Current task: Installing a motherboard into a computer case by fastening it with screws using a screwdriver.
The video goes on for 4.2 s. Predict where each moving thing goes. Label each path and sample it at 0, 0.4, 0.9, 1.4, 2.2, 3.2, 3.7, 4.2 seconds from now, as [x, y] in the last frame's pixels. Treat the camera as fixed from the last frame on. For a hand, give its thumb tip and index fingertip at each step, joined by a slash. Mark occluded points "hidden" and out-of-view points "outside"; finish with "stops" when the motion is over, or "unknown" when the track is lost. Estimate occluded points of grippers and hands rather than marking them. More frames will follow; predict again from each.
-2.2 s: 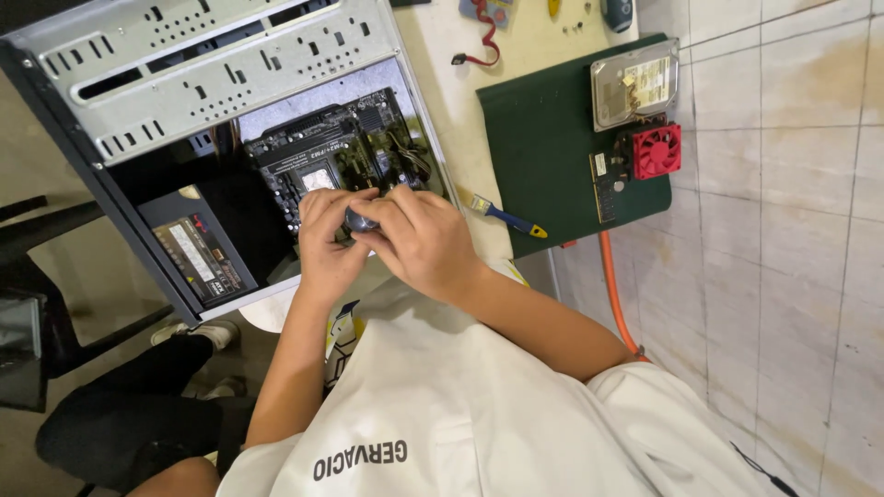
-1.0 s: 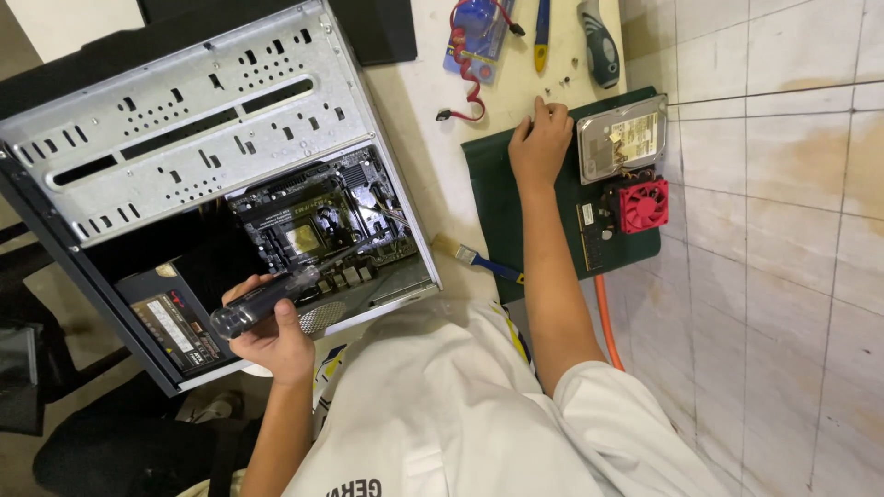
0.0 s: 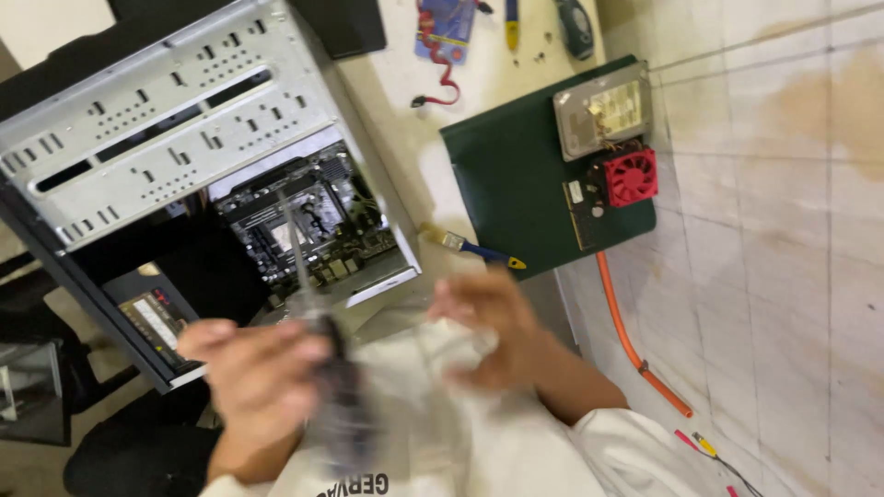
long screwdriver with clear and black handle: [318, 324] [606, 240] [630, 288] [638, 290] [698, 384] [756, 360] [749, 334] [742, 309]
left hand: [340, 369]/[316, 378] [509, 172]/[542, 144] [509, 50]/[522, 45] [511, 47]/[519, 40] [523, 182]/[541, 185] [566, 73]/[555, 68] [525, 59]/[525, 61] [535, 65]/[537, 65]
right hand: [455, 358]/[459, 301] [612, 304]/[637, 272] [648, 333]/[659, 311] [669, 339]/[679, 315] outside/[778, 431] [803, 449]/[817, 389] unknown

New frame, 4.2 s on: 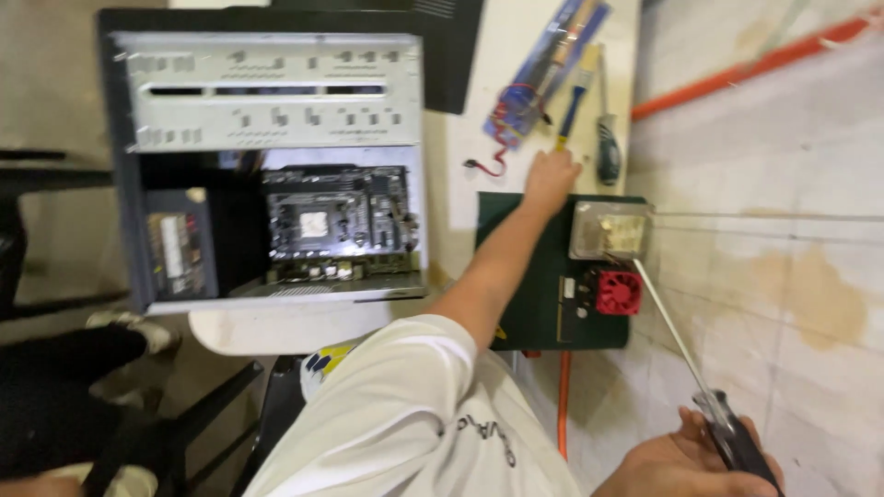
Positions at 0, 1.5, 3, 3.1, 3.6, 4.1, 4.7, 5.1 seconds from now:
long screwdriver with clear and black handle: [709, 399] [604, 468] [514, 377] [499, 362] [415, 272] [405, 264] [394, 265] [396, 265]
small silver screw: hidden [454, 293] [361, 258] [361, 248] hidden hidden hidden hidden
left hand: [574, 172]/[575, 173] [449, 291]/[443, 286] [363, 253]/[368, 236] [366, 248]/[368, 242] [338, 217]/[344, 210] [336, 206]/[340, 201] [345, 216]/[351, 210] [352, 225]/[359, 215]
right hand: [767, 496]/[757, 446] outside [577, 472]/[603, 414] [554, 451]/[584, 398] [424, 304]/[446, 279] [404, 279]/[421, 260] [390, 276]/[410, 259] [385, 272]/[414, 258]

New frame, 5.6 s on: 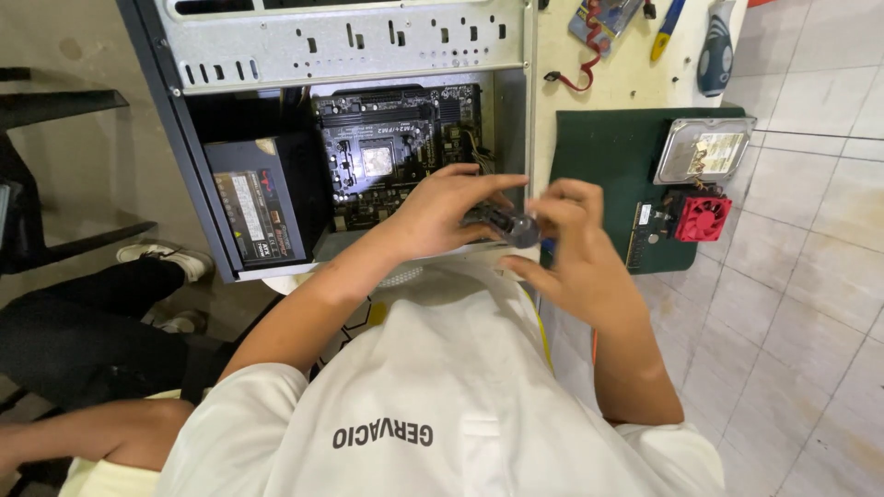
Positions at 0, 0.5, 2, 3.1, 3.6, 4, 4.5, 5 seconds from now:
long screwdriver with clear and black handle: [497, 221] [509, 217] [508, 208] [513, 216] [511, 212] [501, 215] [519, 213] [512, 218]
left hand: [502, 237]/[527, 177] [518, 248]/[523, 188] [527, 235]/[530, 192] [523, 239]/[536, 195] [517, 224]/[535, 192] [524, 244]/[539, 171] [520, 246]/[528, 184] [525, 251]/[533, 189]
right hand: [507, 259]/[521, 208] [492, 230]/[551, 227] [496, 228]/[557, 210] [531, 253]/[533, 224] [531, 236]/[525, 205] [508, 250]/[518, 203] [515, 201]/[571, 221] [516, 226]/[536, 206]

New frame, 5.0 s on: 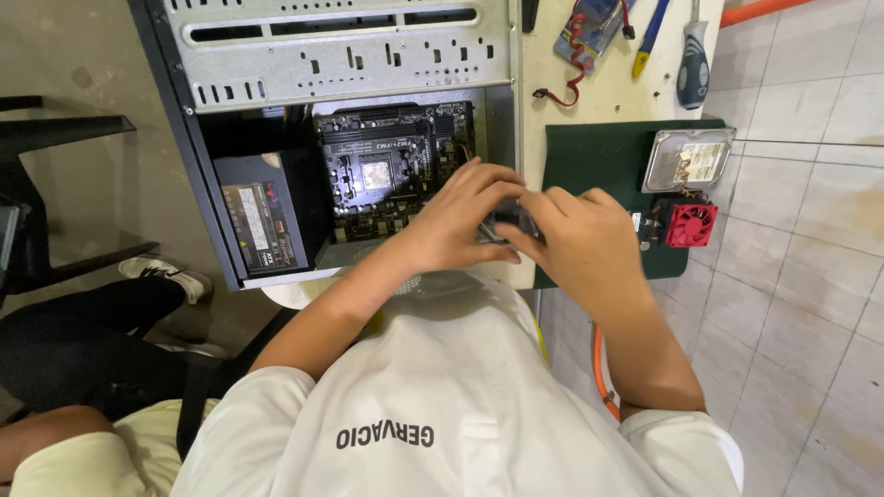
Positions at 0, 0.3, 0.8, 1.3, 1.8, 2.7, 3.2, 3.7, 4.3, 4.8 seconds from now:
left hand: [519, 253]/[525, 193] [512, 231]/[521, 184] [518, 246]/[523, 203] [523, 261]/[527, 214] [521, 262]/[528, 196] [514, 234]/[531, 181] [513, 236]/[527, 196] [515, 257]/[524, 198] [490, 106]/[465, 127] [475, 128]/[466, 128]
right hand: [509, 227]/[528, 208] [519, 233]/[512, 208] [506, 234]/[519, 209] [493, 244]/[529, 214] [493, 262]/[532, 204] [514, 232]/[526, 205] [494, 247]/[512, 205] [503, 244]/[507, 215] [513, 249]/[517, 230] [516, 253]/[524, 250]

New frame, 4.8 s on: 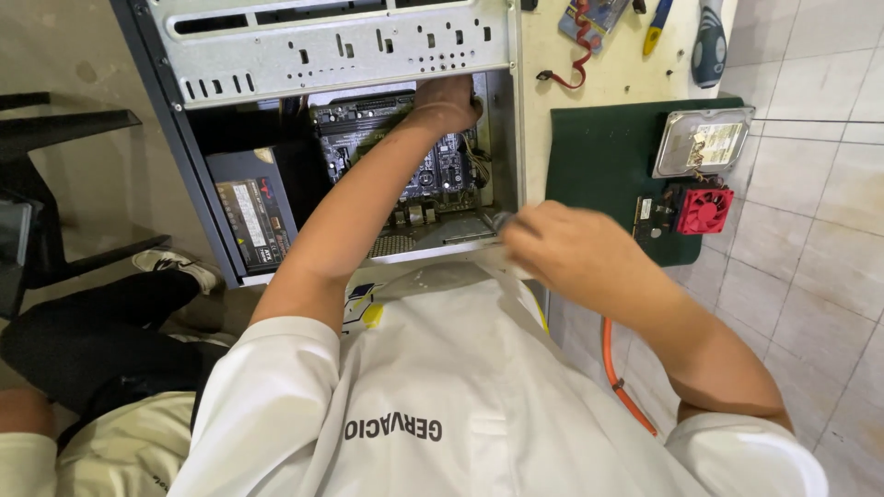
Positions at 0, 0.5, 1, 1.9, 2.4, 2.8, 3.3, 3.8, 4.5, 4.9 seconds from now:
long screwdriver with clear and black handle: [503, 222] [504, 222] [513, 214] [488, 215] [506, 201] [527, 210] [598, 201] [726, 265] [637, 263] [597, 262]
left hand: [475, 111]/[466, 111] [472, 110]/[466, 111] [476, 109]/[472, 108] [501, 232]/[514, 201] [505, 221]/[525, 176] [470, 186]/[485, 164] [459, 193]/[471, 190] [467, 200]/[475, 203] [487, 192]/[486, 195] [488, 191]/[482, 197]
right hand: [515, 242]/[523, 239] [493, 258]/[533, 221] [560, 252]/[526, 215] [528, 242]/[499, 235] [525, 235]/[523, 216] [573, 234]/[564, 207] [726, 244]/[752, 193] [865, 282]/[783, 259] [519, 244]/[513, 210] [516, 246]/[514, 233]

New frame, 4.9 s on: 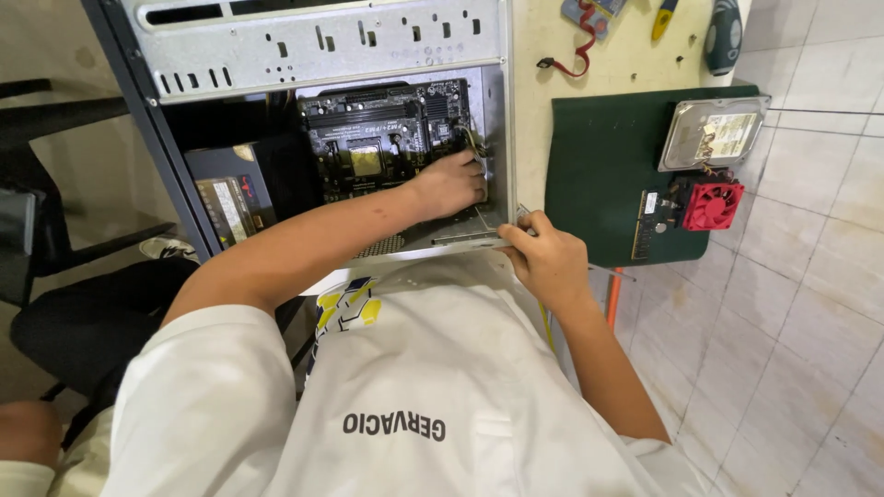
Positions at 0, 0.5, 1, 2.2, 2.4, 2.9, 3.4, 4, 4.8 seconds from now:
long screwdriver with clear and black handle: [587, 265] [568, 253] [573, 256] [703, 320] [696, 316] [737, 342] [773, 396] [845, 384] [832, 392]
small silver screw: hidden hidden hidden [440, 198] [455, 217] [547, 231] [663, 313] [728, 276] [725, 278]
left hand: [480, 187]/[473, 194] [402, 120]/[441, 77] [418, 115]/[430, 95] [432, 197]/[446, 198] [447, 215]/[458, 212] [549, 170]/[554, 164] [631, 42]/[641, 37] [704, 68]/[696, 66] [688, 95]/[688, 95]
right hand: [506, 246]/[502, 233] [503, 246]/[499, 238] [497, 246]/[498, 240] outside/[847, 416] outside/[846, 406] outside outside outside outside

